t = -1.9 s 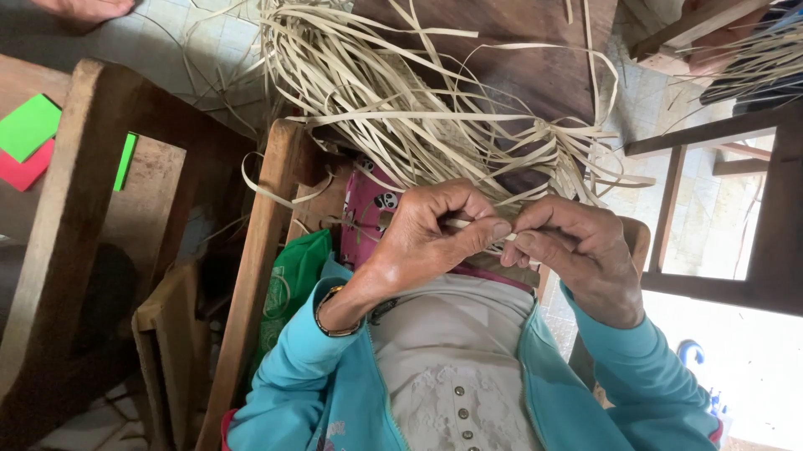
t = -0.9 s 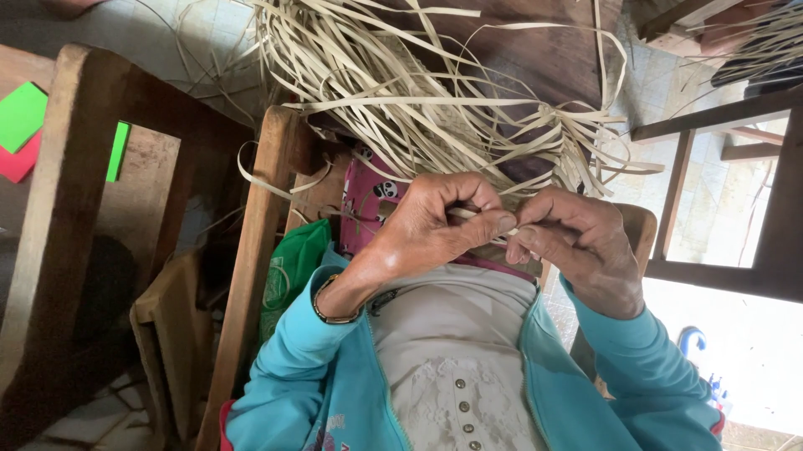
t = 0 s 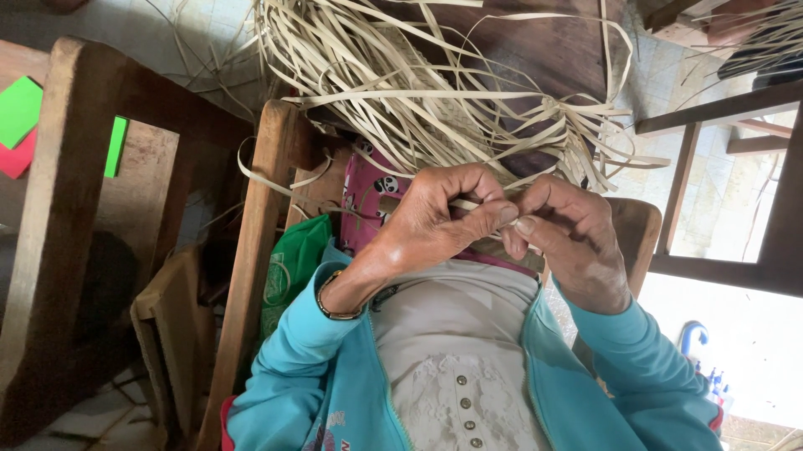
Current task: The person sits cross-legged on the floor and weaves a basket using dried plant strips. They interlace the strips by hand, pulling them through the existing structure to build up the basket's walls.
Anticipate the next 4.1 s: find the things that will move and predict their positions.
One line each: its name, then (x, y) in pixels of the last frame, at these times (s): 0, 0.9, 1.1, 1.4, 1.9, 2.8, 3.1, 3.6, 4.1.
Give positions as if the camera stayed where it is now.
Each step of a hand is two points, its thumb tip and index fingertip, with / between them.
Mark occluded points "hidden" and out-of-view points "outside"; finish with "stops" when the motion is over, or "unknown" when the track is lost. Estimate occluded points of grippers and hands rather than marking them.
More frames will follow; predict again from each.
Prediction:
long dried plant strip: (467, 205) (468, 204) (470, 205) (472, 208) (472, 209) (472, 205) (472, 204) (473, 203) (483, 222)
left hand: (528, 217)/(516, 229) (529, 211)/(520, 224) (529, 209)/(522, 225) (526, 209)/(518, 221) (524, 209)/(519, 221) (530, 211)/(519, 220) (526, 209)/(519, 221) (524, 210)/(518, 222) (511, 194)/(498, 200)
right hand: (513, 223)/(511, 230) (518, 221)/(512, 220) (522, 224)/(516, 220) (527, 225)/(517, 222) (528, 223)/(520, 222) (520, 223)/(514, 230) (518, 222)/(517, 231) (514, 225)/(516, 232) (531, 204)/(531, 212)

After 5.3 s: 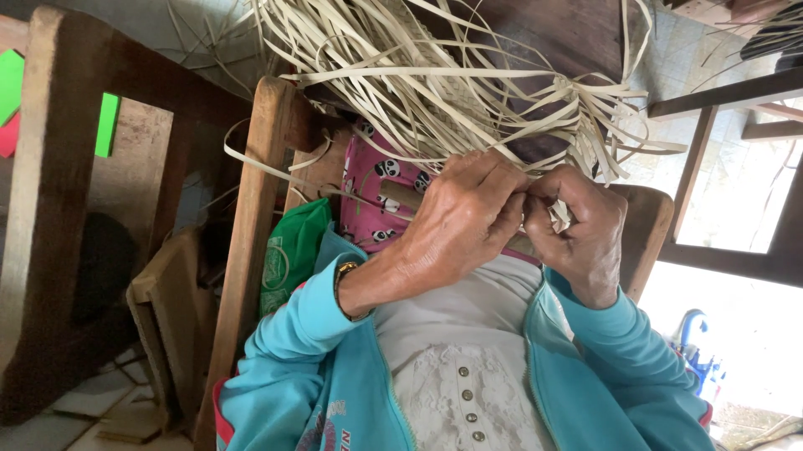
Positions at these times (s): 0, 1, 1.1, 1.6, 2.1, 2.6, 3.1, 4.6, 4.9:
left hand: (516, 193)/(521, 191) (514, 189)/(520, 184) (512, 190)/(518, 183) (507, 199)/(516, 192) (506, 195)/(512, 190) (507, 194)/(512, 189) (508, 190)/(515, 188) (495, 196)/(498, 199) (501, 198)/(509, 204)
right hand: (542, 207)/(536, 207) (530, 193)/(525, 202) (529, 194)/(525, 204) (528, 194)/(525, 199) (525, 193)/(522, 200) (525, 195)/(524, 202) (527, 195)/(525, 200) (517, 203)/(512, 207) (526, 206)/(523, 208)

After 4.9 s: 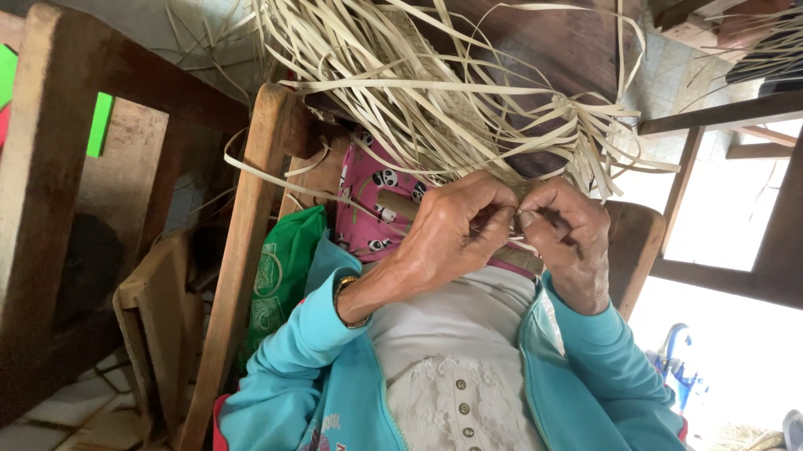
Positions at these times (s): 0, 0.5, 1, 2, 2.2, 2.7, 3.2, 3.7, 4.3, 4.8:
left hand: (506, 208)/(514, 214) (499, 213)/(502, 218) (513, 217)/(514, 217) (512, 228)/(507, 236) (512, 229)/(510, 236) (501, 217)/(507, 210) (495, 217)/(500, 220) (492, 223)/(495, 223) (488, 206)/(501, 204) (513, 223)/(521, 216)
right hand: (528, 217)/(525, 219) (523, 220)/(519, 220) (517, 221)/(518, 226) (507, 234)/(512, 243) (507, 230)/(513, 240) (511, 217)/(507, 219) (513, 224)/(511, 220) (515, 229)/(505, 228) (524, 227)/(519, 226) (572, 202)/(537, 203)

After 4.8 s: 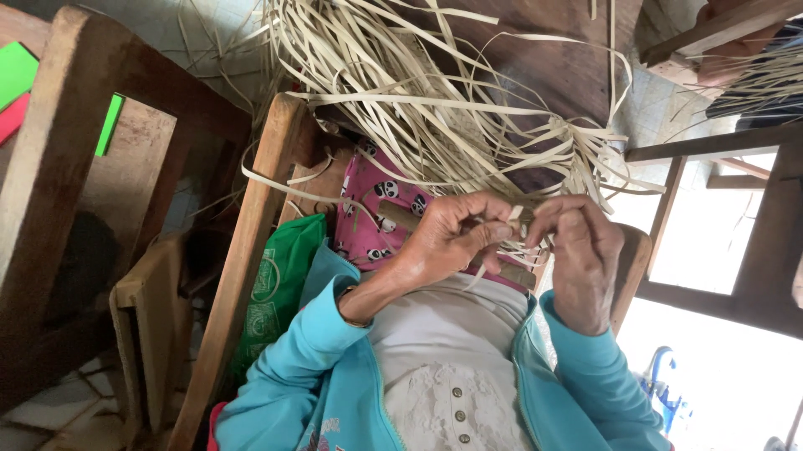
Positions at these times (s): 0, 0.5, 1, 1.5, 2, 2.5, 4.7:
long dried plant strip: (514, 217) (524, 224) (528, 224) (510, 235) (524, 226) (523, 237) (453, 217)
left hand: (511, 229)/(520, 223) (519, 225)/(508, 232) (515, 235)/(516, 242) (501, 240)/(501, 252) (515, 229)/(513, 238) (507, 251)/(502, 258) (232, 97)/(269, 95)
right hand: (567, 211)/(534, 211) (525, 218)/(523, 220) (545, 205)/(535, 207) (621, 216)/(583, 201) (535, 210)/(521, 211) (595, 192)/(574, 199) outside

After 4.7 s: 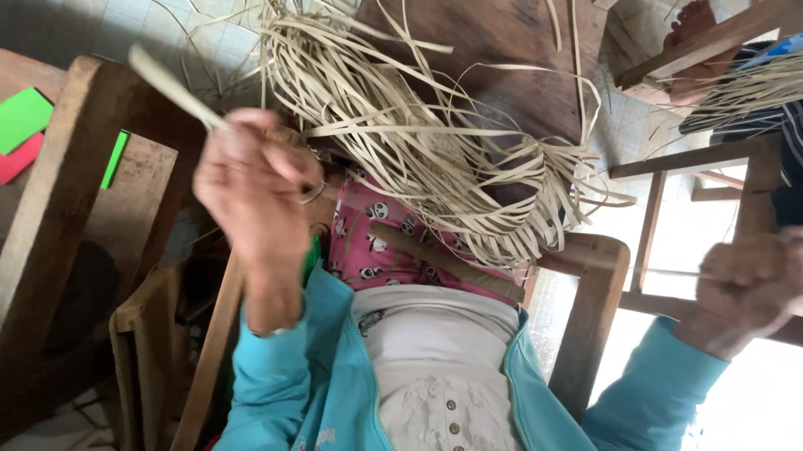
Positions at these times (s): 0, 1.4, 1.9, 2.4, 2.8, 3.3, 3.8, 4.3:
partly woven basket with loose strips: (395, 140) (395, 140) (395, 140) (395, 140) (395, 140) (395, 140) (373, 161) (399, 129)
long dried plant strip: (439, 225) (424, 208) (399, 195) (485, 23) (460, 2) (474, 34) (466, 91) (497, 175)
left hand: (237, 122)/(269, 118) (66, 239)/(69, 243) unknown
right hand: (801, 247)/(799, 240) outside (799, 161)/(790, 173) (630, 122)/(644, 86) (520, 111)/(520, 88) (493, 136)/(482, 138) (491, 151)/(477, 150) (514, 160)/(507, 157)

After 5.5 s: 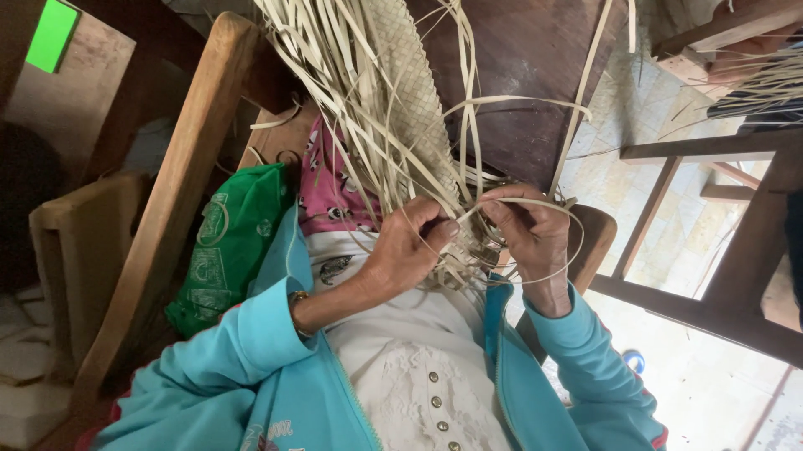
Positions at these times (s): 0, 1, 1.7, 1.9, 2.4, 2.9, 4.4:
partly woven basket with loose strips: (401, 125) (405, 147) (410, 154) (411, 152) (412, 154) (414, 156) (419, 159)
long dried plant strip: (489, 203) (444, 224) (440, 233) (441, 230) (434, 180) (439, 172) (442, 180)
left hand: (451, 223)/(448, 231) (452, 241)/(445, 243) (449, 229)/(457, 240) (457, 233)/(463, 242) (468, 233)/(467, 238) (476, 246)/(474, 242) (479, 236)/(479, 236)
right hand: (483, 198)/(483, 194) (445, 231)/(445, 219) (468, 251)/(469, 255) (467, 260)/(472, 261) (487, 260)/(496, 261) (489, 238)/(481, 249) (500, 244)/(518, 247)

